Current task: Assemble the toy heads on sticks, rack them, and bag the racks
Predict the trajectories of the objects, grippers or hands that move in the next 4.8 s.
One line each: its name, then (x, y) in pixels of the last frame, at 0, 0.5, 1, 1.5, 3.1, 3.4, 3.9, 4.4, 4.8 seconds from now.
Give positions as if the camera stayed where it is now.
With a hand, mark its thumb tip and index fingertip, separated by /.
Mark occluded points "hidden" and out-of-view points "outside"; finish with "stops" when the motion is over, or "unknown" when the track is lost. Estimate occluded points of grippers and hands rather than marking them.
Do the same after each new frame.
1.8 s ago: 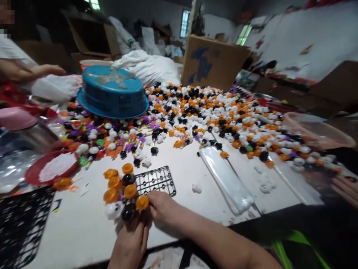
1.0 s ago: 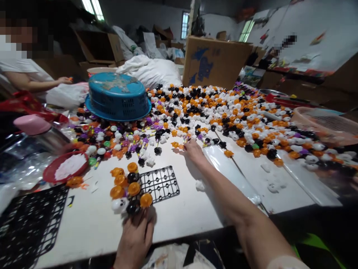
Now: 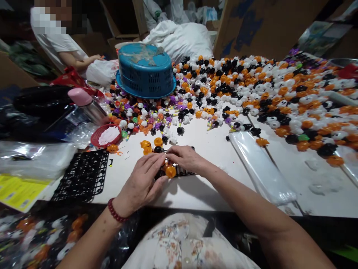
black plastic grid rack: (176, 164) (177, 159) stops
white ghost stick toy: hidden hidden (212, 119) (182, 152) hidden (171, 159) stops
white and black stick toy: hidden hidden hidden hidden hidden (195, 140) (180, 143) (182, 144) (177, 150)
left hand: (166, 175)/(170, 155) (169, 173)/(174, 161) (170, 171)/(177, 162) (172, 171)/(180, 164) (175, 170)/(177, 152) (167, 171)/(170, 150) (162, 165)/(167, 148) (155, 158)/(159, 143) (152, 153)/(158, 140)
right hand: (168, 155)/(168, 158) (177, 147)/(174, 143) (211, 131)/(211, 128) (174, 165)/(174, 163) unknown

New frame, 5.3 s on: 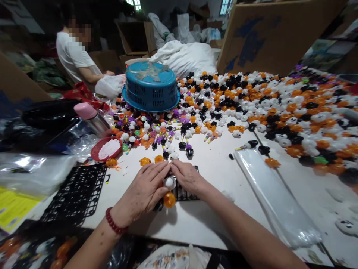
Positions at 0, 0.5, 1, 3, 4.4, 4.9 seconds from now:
black plastic grid rack: (177, 188) (179, 183) (180, 183) (182, 186) (183, 182) (185, 183)
black-headed stick toy with purple collar: (190, 152) (189, 150) (185, 155) (175, 173) (173, 169) (173, 169)
left hand: (166, 187)/(172, 166) (166, 184)/(173, 172) (166, 185)/(172, 172) (172, 186)/(180, 166) (171, 178)/(175, 166) (164, 171)/(171, 162)
right hand: (171, 165)/(171, 173) (194, 148)/(187, 143) (194, 157)/(192, 155) (175, 177)/(170, 176) (183, 153)/(182, 153) (167, 156)/(169, 165)

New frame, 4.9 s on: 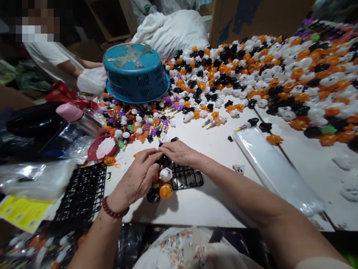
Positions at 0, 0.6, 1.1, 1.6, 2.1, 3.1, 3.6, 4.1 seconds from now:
white-headed stick toy with orange collar: hidden (215, 116) (208, 122) (186, 148) (187, 155) (173, 151) (168, 149) (131, 151)
left hand: (156, 165)/(163, 154) (160, 168)/(164, 154) (166, 169)/(170, 158) (168, 168)/(172, 158) (166, 168)/(171, 158) (165, 166)/(170, 149) (169, 163)/(170, 153) (203, 211)/(212, 188)
right hand: (160, 149)/(163, 157) (181, 133)/(183, 139) (211, 131)/(211, 127) (184, 159)/(184, 156) (180, 165)/(182, 165) (166, 162)/(159, 161) (168, 162)/(165, 161) (203, 121)/(204, 118)

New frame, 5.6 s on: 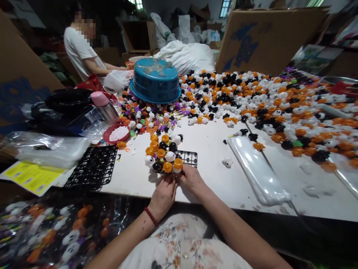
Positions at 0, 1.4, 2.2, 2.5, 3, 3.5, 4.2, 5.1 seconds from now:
black plastic grid rack: (178, 161) (151, 158) stops
orange pumpkin stick toy with white collar: (178, 164) (149, 156) stops
toy stick with purple collar: hidden (189, 121) (185, 156) (192, 164) (194, 159) (210, 161) (208, 167) (211, 177)
white ghost head: hidden hidden hidden hidden (178, 140) (176, 139) (198, 165) (205, 174)
toy stick with white collar: hidden hidden (195, 142) (202, 151) (201, 165) (222, 163) (219, 168) (210, 173)
left hand: (176, 186)/(179, 178) (159, 182)/(154, 172) (178, 174)/(178, 163) (191, 164)/(192, 167) (187, 150)/(187, 157) (183, 146)/(183, 143) (198, 152)/(198, 163) (204, 158)/(201, 171)
right hand: (179, 175)/(176, 174) (187, 129)/(185, 126) (187, 147)/(185, 149) (199, 150)/(195, 153) (200, 168)/(192, 160) (212, 164)/(212, 168) (211, 171)/(208, 171) (205, 177)/(204, 182)

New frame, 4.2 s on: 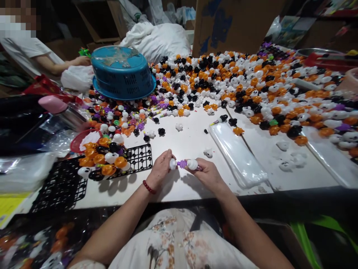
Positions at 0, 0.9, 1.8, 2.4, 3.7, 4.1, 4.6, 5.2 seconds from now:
toy stick with purple collar: (182, 164) (188, 174) (185, 144) stops
white ghost head: (173, 164) (183, 171) (185, 152) stops
toy stick with white collar: (192, 164) (186, 171) (192, 158) (187, 165) (204, 153) stops
black toy head: (162, 132) (162, 132) (169, 139) (178, 166) (196, 149) stops
white toy head: (151, 134) (151, 134) (151, 134) (151, 134) (159, 132) (175, 148) (174, 157) (182, 166)
toy stick with black collar: (147, 138) (147, 138) (147, 138) (147, 138) hidden (177, 157) (186, 155) (187, 167)
left hand: (172, 150)/(175, 161) (180, 154)/(180, 168) (176, 138)/(174, 140) (181, 155)/(182, 164) (162, 132)/(164, 131) (172, 141)/(175, 143) (171, 148)/(178, 153) (183, 154)/(182, 166)
right hand: (186, 168)/(185, 168) (183, 174)/(183, 178) (196, 159)/(193, 163) (190, 166)/(188, 165) (190, 159)/(186, 151) (181, 161)/(177, 155) (192, 159)/(187, 151) (187, 167)/(185, 168)

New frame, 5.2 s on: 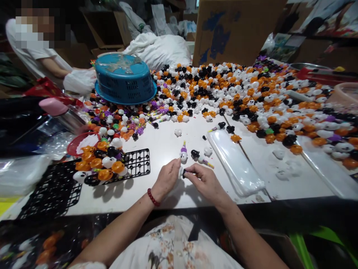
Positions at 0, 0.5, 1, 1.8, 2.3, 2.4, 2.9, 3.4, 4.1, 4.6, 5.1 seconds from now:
white toy head: (180, 172) (197, 149) stops
toy stick with black collar: (185, 173) (200, 153) stops
black-headed stick toy with white collar: hidden hidden (212, 126) (178, 153) (166, 157) (154, 155) (149, 153) (147, 155) (153, 147) (155, 151) (137, 159)
small white plastic toy piece: (178, 133) (178, 133) (176, 138) (171, 158) (155, 173) (150, 178) (148, 180) (152, 186) hidden hidden hidden
left hand: (181, 160)/(180, 172) (175, 136)/(177, 131) (179, 134)/(177, 135) (168, 151)/(174, 155) unknown
right hand: (185, 173)/(184, 175) (208, 156)/(203, 153) (213, 130)/(209, 128) (190, 155)/(192, 155) (168, 169)/(168, 170) (157, 166)/(158, 168) (142, 166)/(146, 165) (143, 164)/(146, 165) (153, 157)/(156, 161) (155, 163)/(156, 166) (145, 158)/(143, 159)

